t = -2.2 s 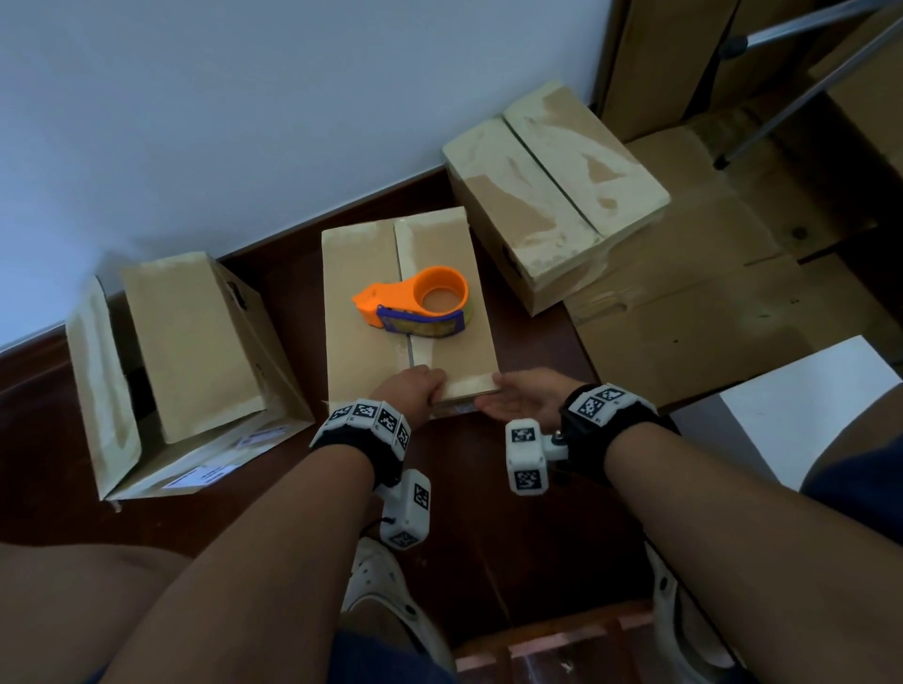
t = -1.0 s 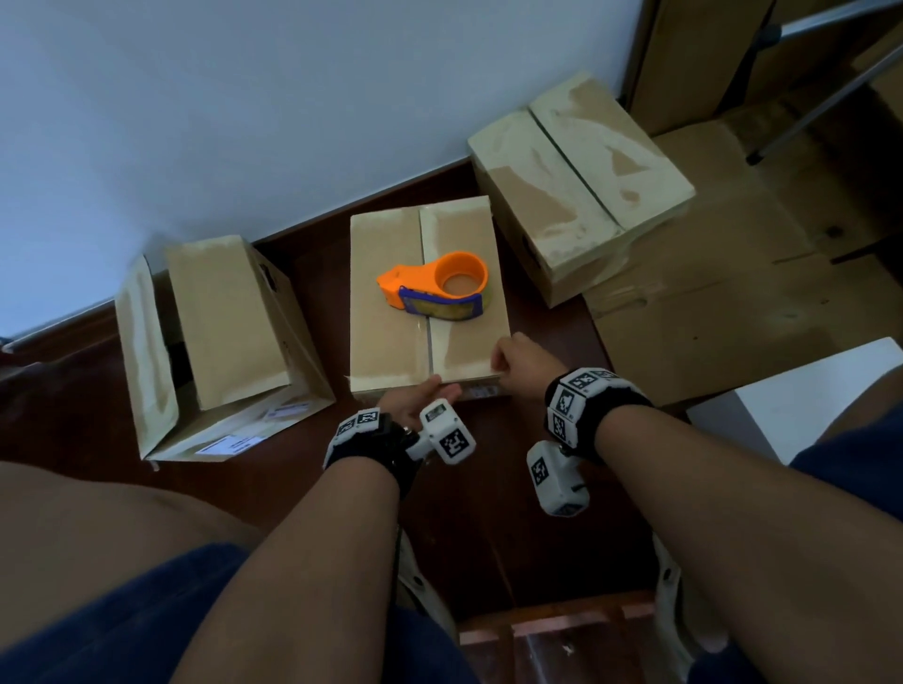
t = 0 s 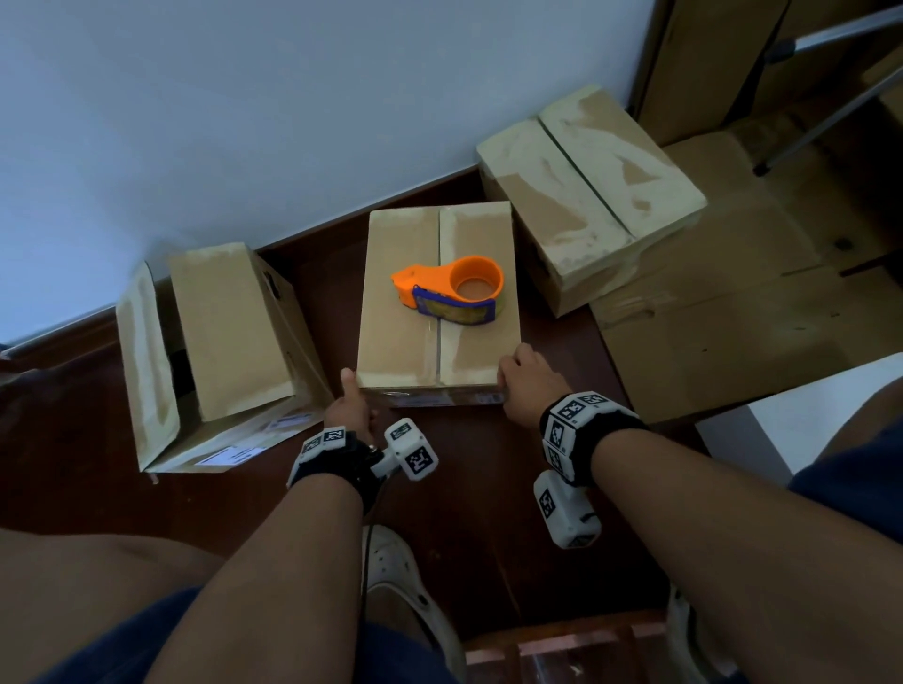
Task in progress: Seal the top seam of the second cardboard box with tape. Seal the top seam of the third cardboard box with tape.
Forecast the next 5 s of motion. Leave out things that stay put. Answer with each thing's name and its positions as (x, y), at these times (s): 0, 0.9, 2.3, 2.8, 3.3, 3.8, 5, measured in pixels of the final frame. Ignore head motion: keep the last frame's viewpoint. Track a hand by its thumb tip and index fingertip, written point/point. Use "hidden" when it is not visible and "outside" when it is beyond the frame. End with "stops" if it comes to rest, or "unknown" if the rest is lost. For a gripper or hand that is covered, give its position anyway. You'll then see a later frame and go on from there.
orange and blue tape dispenser: (451, 290) (451, 290) (485, 315) (545, 275) (528, 289) (438, 317) (606, 328)
cardboard box with white labels: (439, 303) (439, 304) (419, 301) (430, 248) (442, 250) stops
cardboard box with pale-streaked flap: (219, 358) (219, 358) (219, 358) (219, 358) (219, 358) (207, 361) (393, 431)
left hand: (348, 365)/(376, 405) (354, 382)/(356, 387) (421, 391)/(396, 333) (434, 301)/(407, 275) (321, 336)/(309, 296) (252, 427)/(236, 409) (513, 414)/(508, 413)
right hand: (510, 401)/(505, 380) (507, 398)/(504, 384) (479, 344)/(502, 347) (527, 301)/(540, 322) (508, 307)/(517, 333) (439, 327)/(457, 354) (588, 335)/(597, 364)

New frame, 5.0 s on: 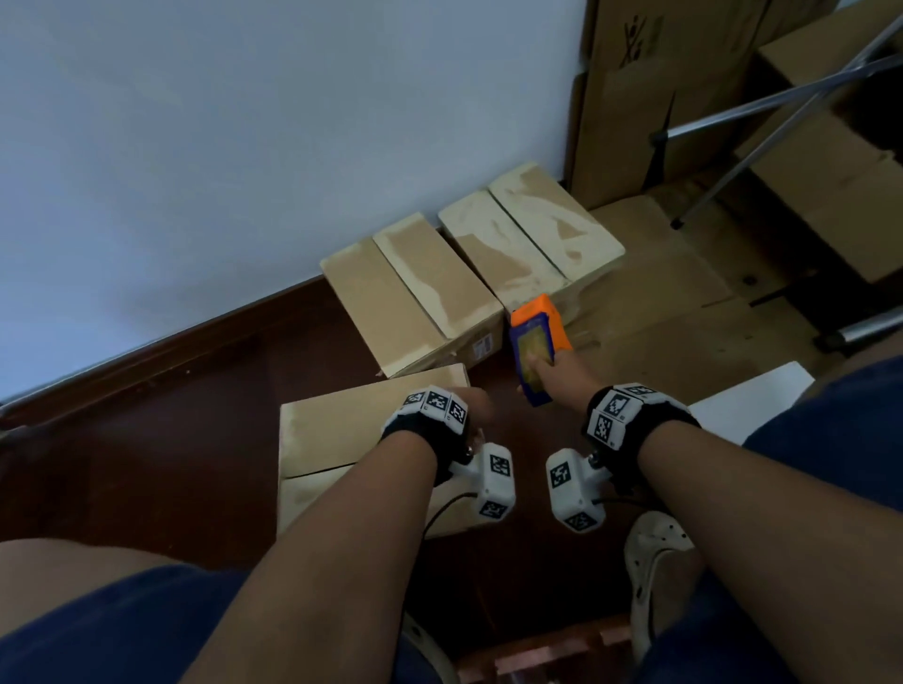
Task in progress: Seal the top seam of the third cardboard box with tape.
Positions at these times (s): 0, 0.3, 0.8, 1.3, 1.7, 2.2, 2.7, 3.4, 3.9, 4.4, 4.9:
orange and blue tape dispenser: (538, 344) (535, 359) (513, 372) (545, 360) (547, 354) (512, 361) (504, 358) (509, 364) (484, 405) (485, 415) (473, 429)
cardboard box with pale-streaked flap: (370, 451) (393, 454) (390, 455) (463, 442) (491, 441) stops
left hand: (477, 432)/(472, 432) (419, 401)/(431, 399) (335, 447)/(317, 419) (396, 438)/(392, 411) (442, 460)/(438, 405) (460, 475)/(491, 428) (470, 528)/(498, 437) (473, 523)/(479, 426) (473, 522)/(479, 428) (397, 428)/(402, 399) (402, 444)/(409, 442)
right hand: (531, 356)/(542, 380) (522, 367)/(534, 393) (502, 381)/(517, 410) (531, 372)/(544, 400) (533, 378)/(547, 387) (510, 381)/(522, 377) (514, 388)/(516, 366) (507, 392)/(521, 375) (476, 417)/(512, 418) (477, 423)/(514, 425) (461, 444)/(496, 432)

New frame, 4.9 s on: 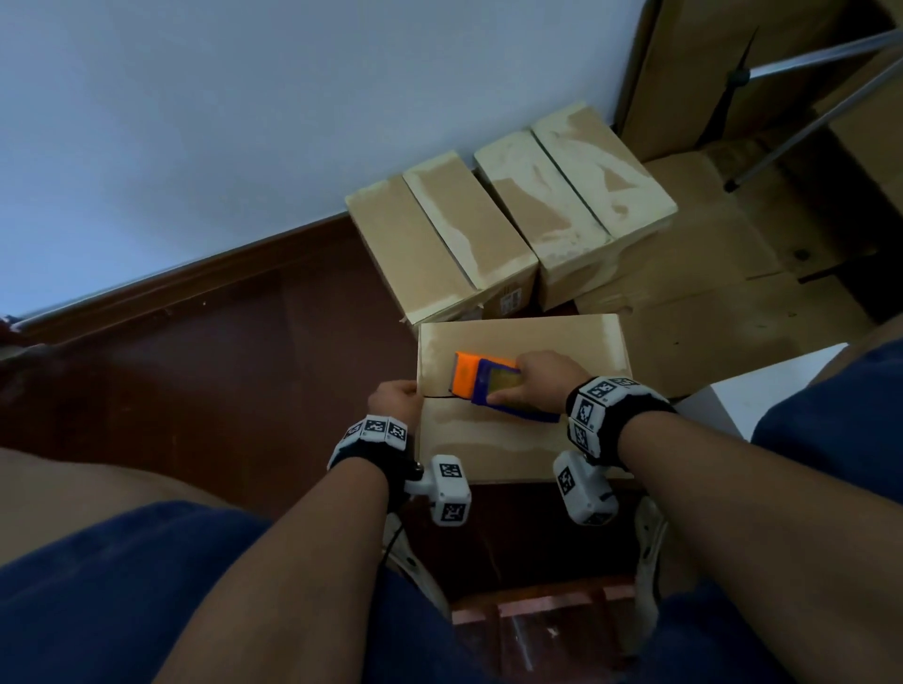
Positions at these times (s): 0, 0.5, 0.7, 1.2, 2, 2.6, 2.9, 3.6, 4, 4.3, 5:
orange and blue tape dispenser: (498, 384) (488, 381) (483, 388) (488, 388) (494, 365) (538, 329) (537, 337) (527, 350) (515, 355) (509, 357) (501, 366)
left hand: (423, 393)/(430, 392) (422, 396)/(427, 389) (419, 396)/(428, 388) (434, 370)/(447, 372) (456, 345)/(456, 359) (508, 333)/(509, 323) (511, 320)/(519, 318) (484, 305)/(488, 317) (458, 308)/(459, 319) (451, 308)/(451, 319) (445, 327)/(449, 336)
right hand: (486, 398)/(521, 389) (474, 392)/(512, 380) (470, 401)/(507, 390) (475, 402)/(507, 390) (487, 382)/(511, 374) (553, 371)/(550, 348) (558, 379)/(554, 356) (514, 371)/(530, 351) (507, 375)/(519, 367) (502, 375)/(515, 367) (490, 379)/(530, 387)

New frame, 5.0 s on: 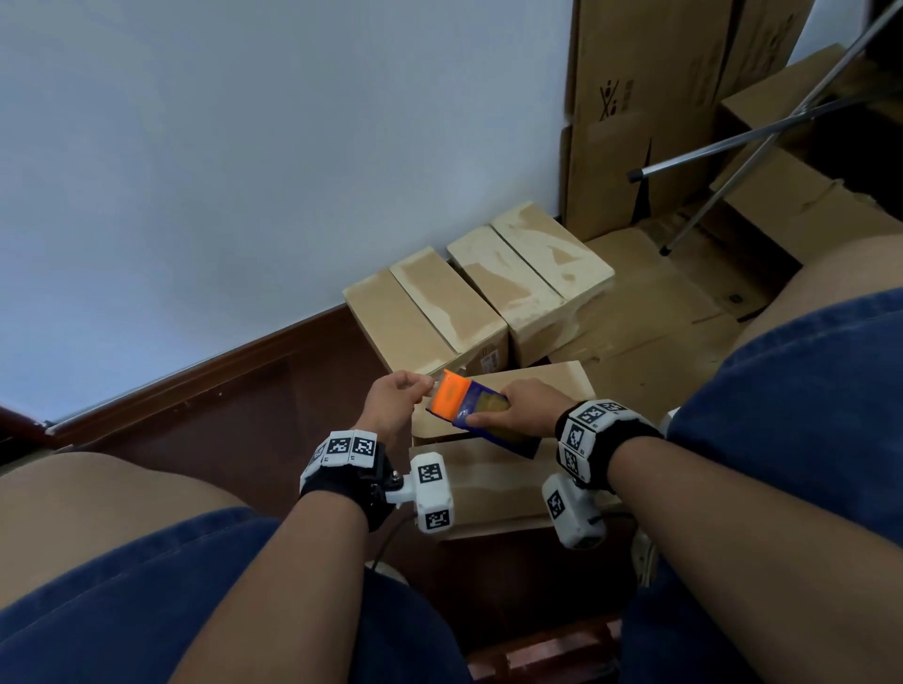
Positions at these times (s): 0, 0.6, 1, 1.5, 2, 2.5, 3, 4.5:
orange and blue tape dispenser: (477, 408) (486, 429) (464, 436) (475, 439) (492, 442) (493, 444) (493, 445) (298, 388)
cardboard box with pale-streaked flap: (502, 444) (502, 444) (502, 444) (502, 444) (502, 444) (502, 444) (502, 444) (429, 494)
left hand: (428, 380)/(432, 388) (368, 401)/(371, 408) (351, 416)/(356, 417) (372, 434)/(375, 436) (396, 455)/(401, 454) (418, 452)/(422, 458) (398, 462)/(406, 449) (366, 488)/(359, 527)
right hand: (468, 418)/(505, 425) (467, 436)/(510, 433) (441, 438)/(486, 431) (451, 442)/(495, 430) (468, 444)/(514, 434) (469, 444)/(511, 433) (469, 445)/(512, 434) (491, 448)/(505, 430)

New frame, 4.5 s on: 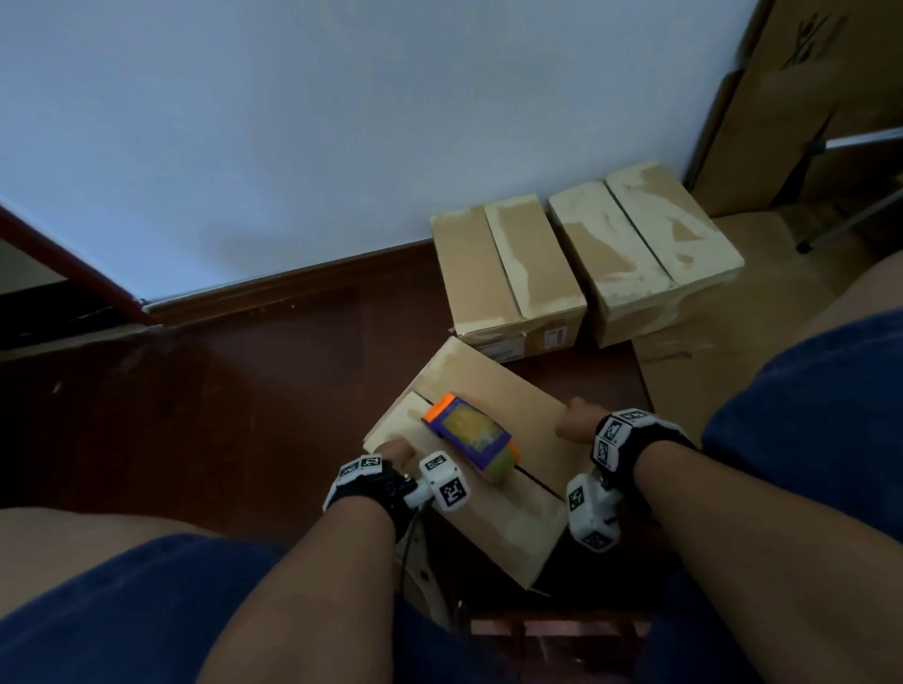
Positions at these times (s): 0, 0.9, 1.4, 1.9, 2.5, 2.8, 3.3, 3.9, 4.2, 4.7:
orange and blue tape dispenser: (471, 434) (471, 434) (471, 434) (471, 434) (471, 434) (471, 434) (367, 315) (380, 335) (395, 346) (438, 429)
cardboard box with pale-streaked flap: (484, 454) (392, 381) (382, 339) (379, 336) stops
left hand: (425, 433)/(410, 467) (393, 447)/(362, 401) (403, 402)/(368, 362) (390, 414)/(390, 369) (394, 408)/(409, 373) (393, 408)/(410, 374) (385, 396)/(368, 361) (392, 392)/(355, 359) (387, 391)/(357, 358) (389, 397)/(405, 368)
right hand: (559, 425)/(576, 409) (473, 415)/(478, 367) (456, 400)/(434, 377) (439, 392)/(432, 352) (429, 380)/(432, 352) (408, 314)/(421, 328) (367, 295)/(370, 318) (370, 321)/(386, 347) (387, 332)/(399, 356) (432, 414)/(450, 443)

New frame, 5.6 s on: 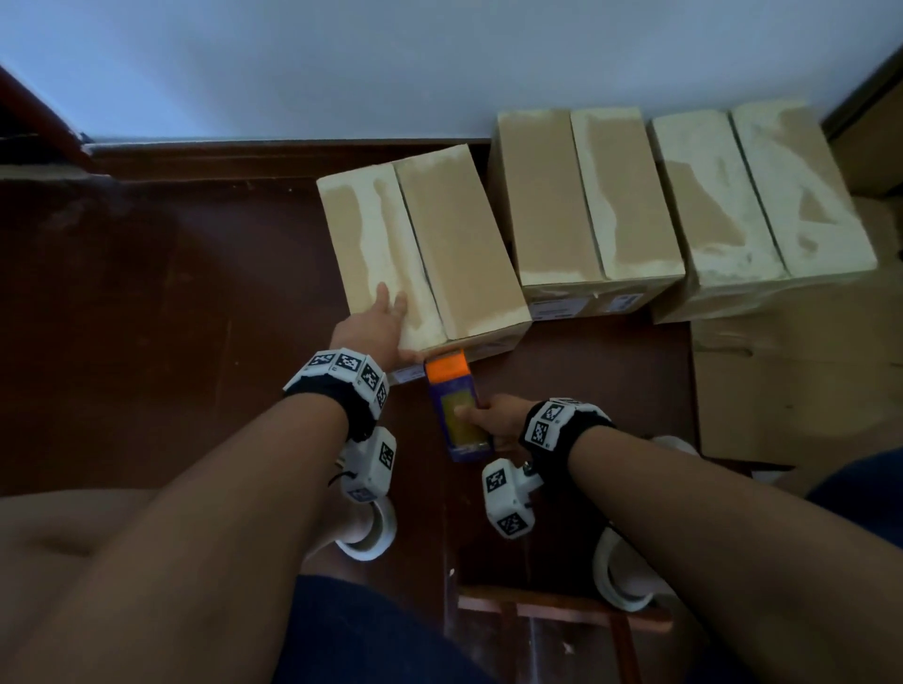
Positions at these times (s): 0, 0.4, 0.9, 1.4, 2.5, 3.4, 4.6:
orange and blue tape dispenser: (459, 406) (458, 396) (476, 412) stops
cardboard box with pale-streaked flap: (423, 260) (423, 260) (423, 260) (422, 281) stops
left hand: (416, 355)/(401, 290) (416, 358)/(404, 292) (425, 368)/(414, 333) (354, 266)/(338, 260) (416, 261)/(377, 211) (425, 269)/(420, 227) (457, 343)/(441, 304)
right hand: (453, 407)/(474, 430) (456, 393)/(482, 403) (547, 312)/(551, 300) (480, 237)/(481, 211) (428, 273)/(442, 211) (432, 287)/(460, 216) (548, 361)/(540, 359)

